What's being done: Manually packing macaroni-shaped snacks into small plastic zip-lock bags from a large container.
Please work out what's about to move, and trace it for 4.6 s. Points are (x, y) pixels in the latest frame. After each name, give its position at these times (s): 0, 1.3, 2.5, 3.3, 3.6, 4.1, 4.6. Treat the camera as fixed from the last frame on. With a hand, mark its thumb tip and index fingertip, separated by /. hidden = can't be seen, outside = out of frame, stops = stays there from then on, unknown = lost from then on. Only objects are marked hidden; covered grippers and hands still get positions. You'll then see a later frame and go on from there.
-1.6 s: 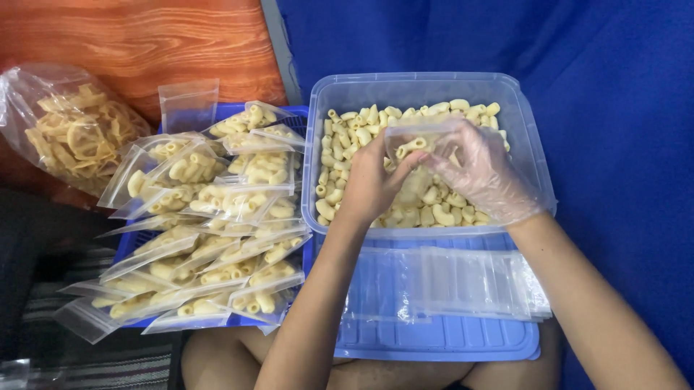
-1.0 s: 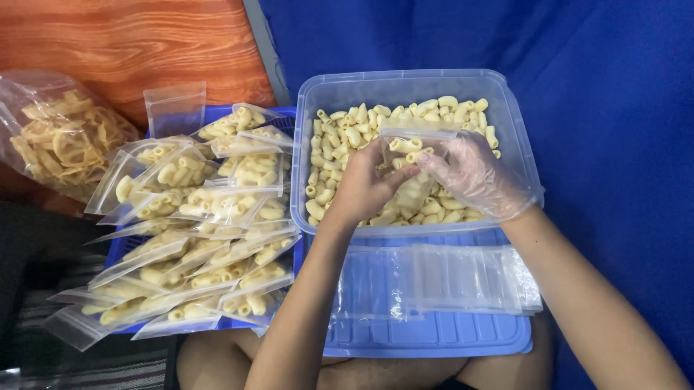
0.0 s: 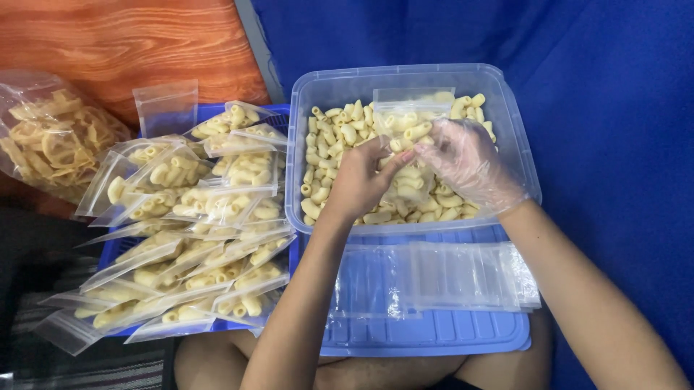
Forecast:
small zip-lock bag of macaroni snacks: (410, 143) (413, 152) (404, 144) (401, 150) (401, 150) (397, 158) (407, 159)
left hand: (416, 157)/(399, 166) (416, 157)/(393, 159) (405, 146)/(387, 163) (411, 149)/(394, 143) (410, 149)/(388, 149) (402, 139)/(393, 126) (420, 164)/(393, 122)
right hand: (411, 149)/(429, 143) (392, 160)/(410, 154) (412, 153)/(436, 167) (408, 190)/(436, 182) (410, 190)/(437, 184) (408, 191)/(432, 185) (417, 150)/(424, 120)

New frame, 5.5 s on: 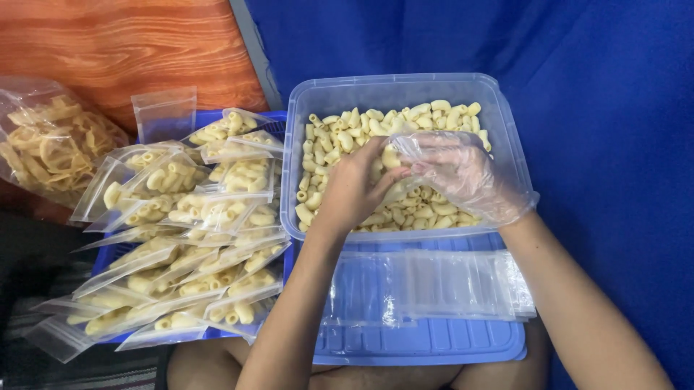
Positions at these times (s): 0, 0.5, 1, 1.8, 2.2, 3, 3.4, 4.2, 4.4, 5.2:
left hand: (411, 173)/(395, 146) (397, 150)/(382, 145) (391, 148)/(378, 143) (404, 177)/(383, 139) (404, 176)/(384, 138) (399, 162)/(388, 159) (407, 181)/(401, 169) (397, 158)/(394, 154) (399, 159)/(397, 152) (394, 159)/(390, 148)
right hand: (408, 170)/(409, 161) (416, 175)/(419, 161) (398, 204)/(419, 203) (428, 135)/(425, 127) (419, 146)/(424, 140) (410, 162)/(420, 132) (409, 169)/(407, 159) (417, 166)/(411, 169) (415, 168)/(413, 171) (412, 175)/(414, 179)

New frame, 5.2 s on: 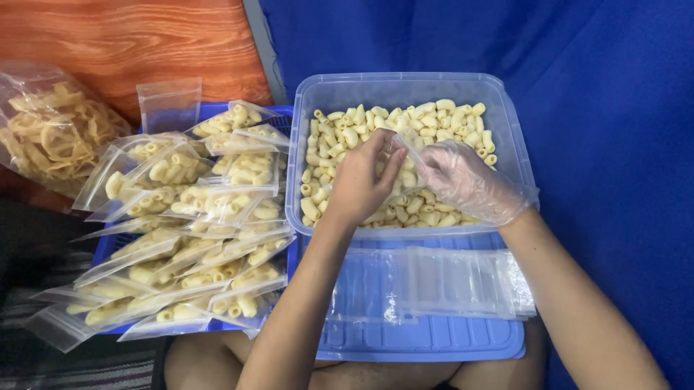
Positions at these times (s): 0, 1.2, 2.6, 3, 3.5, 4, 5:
small zip-lock bag of macaroni snacks: (404, 171) (400, 181) (399, 177) (400, 168) (400, 164) (402, 155) (400, 167)
left hand: (403, 155)/(399, 144) (403, 159)/(401, 160) (409, 168)/(406, 154) (409, 173)/(398, 151) (420, 185)/(391, 144) (413, 165)/(396, 172) (421, 175)/(402, 135)
right hand: (420, 172)/(422, 177) (416, 173)/(431, 186) (411, 175)/(426, 181) (417, 162)/(420, 162) (420, 154)/(418, 155) (414, 156)/(423, 139) (392, 171)/(418, 160)

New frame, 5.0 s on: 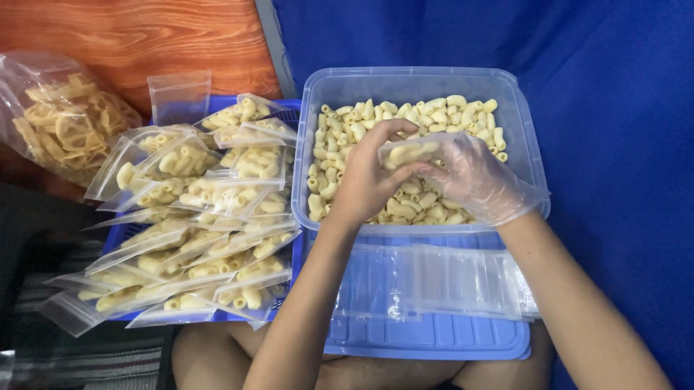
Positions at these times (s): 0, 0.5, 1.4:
small zip-lock bag of macaroni snacks: (412, 160) (408, 151) (333, 193)
left hand: (434, 169)/(415, 128) (421, 161)/(404, 131) (312, 189)/(305, 184)
right hand: (405, 164)/(431, 153) (425, 160)/(415, 152) (349, 189)/(341, 153)

